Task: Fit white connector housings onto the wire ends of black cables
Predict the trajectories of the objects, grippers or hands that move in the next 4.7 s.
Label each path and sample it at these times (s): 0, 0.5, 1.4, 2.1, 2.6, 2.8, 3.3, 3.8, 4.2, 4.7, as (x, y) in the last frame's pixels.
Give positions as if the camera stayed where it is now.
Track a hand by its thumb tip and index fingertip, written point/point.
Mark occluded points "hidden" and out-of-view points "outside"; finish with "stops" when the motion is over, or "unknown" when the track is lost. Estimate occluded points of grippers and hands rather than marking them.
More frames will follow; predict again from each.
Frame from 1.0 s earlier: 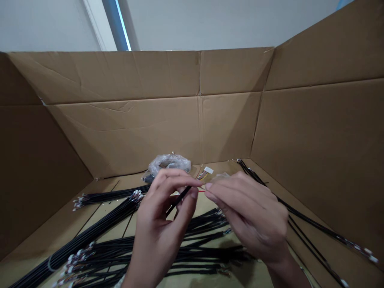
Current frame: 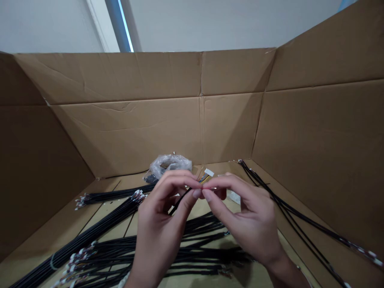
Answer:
black cable with coloured wire ends: (180, 201) (188, 185) (189, 206) (185, 204) (197, 189) (198, 187) (181, 205) (180, 204) (194, 189) (187, 186)
white connector housing: (209, 172) (206, 173) (217, 184) (217, 184) (217, 184) (217, 186) (213, 194) (213, 191) (214, 189) (210, 190)
left hand: (200, 189)/(202, 192) (192, 183)/(192, 185) (202, 198)/(199, 191) (204, 196)/(203, 193) (196, 187)/(199, 194) (200, 187)/(205, 191) (197, 190)/(203, 191) (198, 187)/(207, 186) (200, 190)/(202, 177) (201, 180)/(203, 186)
right hand: (205, 192)/(204, 194) (207, 188)/(207, 191) (222, 186)/(219, 186) (220, 183)/(219, 185) (220, 182)/(218, 184) (222, 185)/(221, 189) (220, 199)/(216, 200) (221, 190)/(220, 191) (219, 191)/(211, 191) (212, 190)/(208, 193)

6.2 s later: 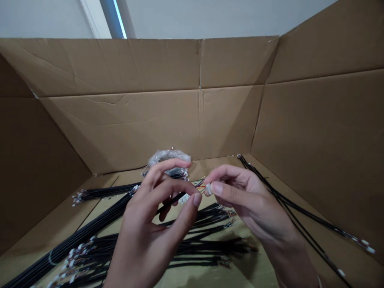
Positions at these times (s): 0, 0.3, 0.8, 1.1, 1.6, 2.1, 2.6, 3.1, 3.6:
left hand: (199, 194)/(199, 201) (198, 194)/(198, 202) (198, 196)/(198, 204) (197, 194)/(199, 203) (189, 187)/(195, 194) (188, 189)/(195, 193) (191, 188)/(198, 188) (189, 187)/(198, 190) (191, 188)/(198, 192)
right hand: (206, 186)/(206, 187) (206, 186)/(205, 186) (205, 187)/(205, 189) (205, 186)/(203, 187) (204, 184)/(204, 183) (203, 186)/(201, 187) (205, 184)/(204, 173) (207, 184)/(207, 164) (205, 185)/(208, 169)

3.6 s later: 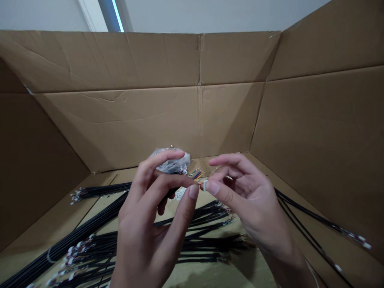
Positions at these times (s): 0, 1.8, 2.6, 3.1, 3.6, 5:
black cable with coloured wire ends: (172, 193) (188, 193) (161, 193) (163, 193) (166, 194) (175, 192)
white connector housing: (205, 186) (214, 193) (208, 183) (208, 179) (212, 176) (213, 186)
left hand: (191, 185)/(198, 189) (191, 192)/(197, 190) (182, 184)/(182, 186) (184, 187)/(182, 189) (187, 186)/(186, 186) (189, 190)/(197, 187)
right hand: (205, 182)/(209, 166) (217, 195)/(224, 163) (208, 179)/(211, 166) (204, 183)/(205, 185) (207, 178)/(209, 182) (209, 185)/(212, 195)

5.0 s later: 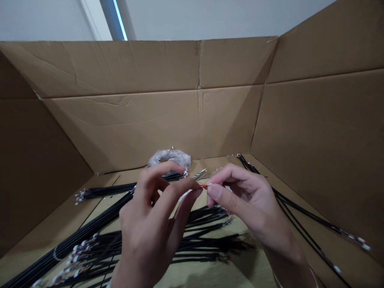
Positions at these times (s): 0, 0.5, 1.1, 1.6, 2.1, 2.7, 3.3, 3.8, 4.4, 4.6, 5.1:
black cable with coloured wire ends: (174, 192) (172, 195) (163, 201) (168, 201) (173, 205) (174, 205) (185, 192) (185, 191) (177, 194) (176, 191) (174, 194)
white connector housing: (209, 186) (205, 184) (202, 178) (208, 177) (214, 175) (210, 178) (208, 175) (213, 173) (217, 188) (212, 191) (204, 186)
left hand: (187, 190)/(195, 187) (188, 186)/(196, 188) (186, 181)/(191, 185) (192, 185)/(198, 186) (199, 187)/(210, 182) (201, 185)/(201, 191) (197, 188)/(199, 181) (195, 190)/(197, 192) (190, 189)/(192, 191) (190, 186)/(195, 177) (195, 185)/(197, 191)
right hand: (205, 185)/(208, 194) (198, 193)/(198, 185) (193, 189)/(198, 188) (210, 180)/(209, 181) (214, 176)/(214, 180) (210, 178)/(211, 183) (208, 174)/(208, 178) (213, 173)/(213, 175) (218, 192)/(216, 187) (216, 195)/(211, 191) (211, 184)/(209, 181)

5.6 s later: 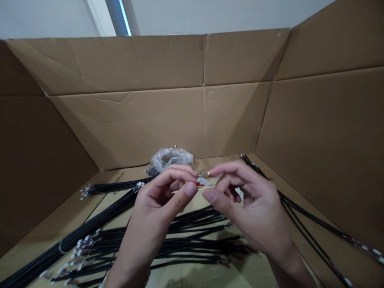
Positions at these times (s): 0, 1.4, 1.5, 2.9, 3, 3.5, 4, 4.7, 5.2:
black cable with coloured wire ends: (179, 189) (174, 180) (173, 180) (179, 189) (179, 189) (182, 193) (181, 192) (177, 193) (173, 192)
white connector housing: (203, 182) (193, 166) (193, 166) (201, 164) (202, 164) (214, 173) (214, 177) (209, 180) (204, 179)
left hand: (198, 183)/(198, 188) (193, 172)/(194, 178) (193, 172)/(193, 177) (198, 179)/(197, 179) (200, 178)/(198, 179) (204, 184)/(206, 187) (202, 184)/(203, 187) (197, 184)/(199, 188) (194, 184)/(197, 188)
right hand: (201, 190)/(208, 180) (212, 182)/(211, 166) (212, 184)/(209, 168) (209, 192)/(204, 182) (211, 190)/(206, 179) (215, 173)/(213, 179) (213, 173)/(213, 182) (208, 175)/(209, 183) (203, 174)/(203, 182)

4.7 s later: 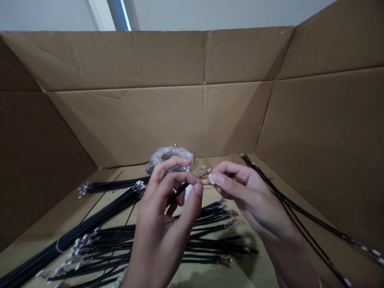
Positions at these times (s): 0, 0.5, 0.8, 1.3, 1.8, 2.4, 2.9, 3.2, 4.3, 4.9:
black cable with coloured wire ends: (178, 193) (174, 191) (173, 192) (170, 192) (169, 193) (169, 191) (170, 192) (170, 194) stops
white connector housing: (211, 179) (207, 178) (205, 177) (206, 177) (204, 172) (202, 172) (206, 172) (205, 171) (204, 172) (199, 171)
left hand: (199, 184)/(201, 188) (196, 183)/(199, 187) (191, 181)/(196, 188) (195, 183)/(196, 184) (193, 182)/(197, 186) (188, 182)/(192, 190) (192, 184)/(201, 187) (192, 183)/(200, 185) (191, 180)/(195, 186) (189, 180)/(195, 187)
right hand: (210, 174)/(211, 182) (206, 173)/(206, 182) (205, 175)/(205, 183) (205, 174)/(205, 183) (208, 169)/(206, 173) (205, 189)/(200, 185) (207, 181)/(207, 187) (210, 182)/(212, 172) (202, 182)/(207, 184) (188, 184)/(189, 178)

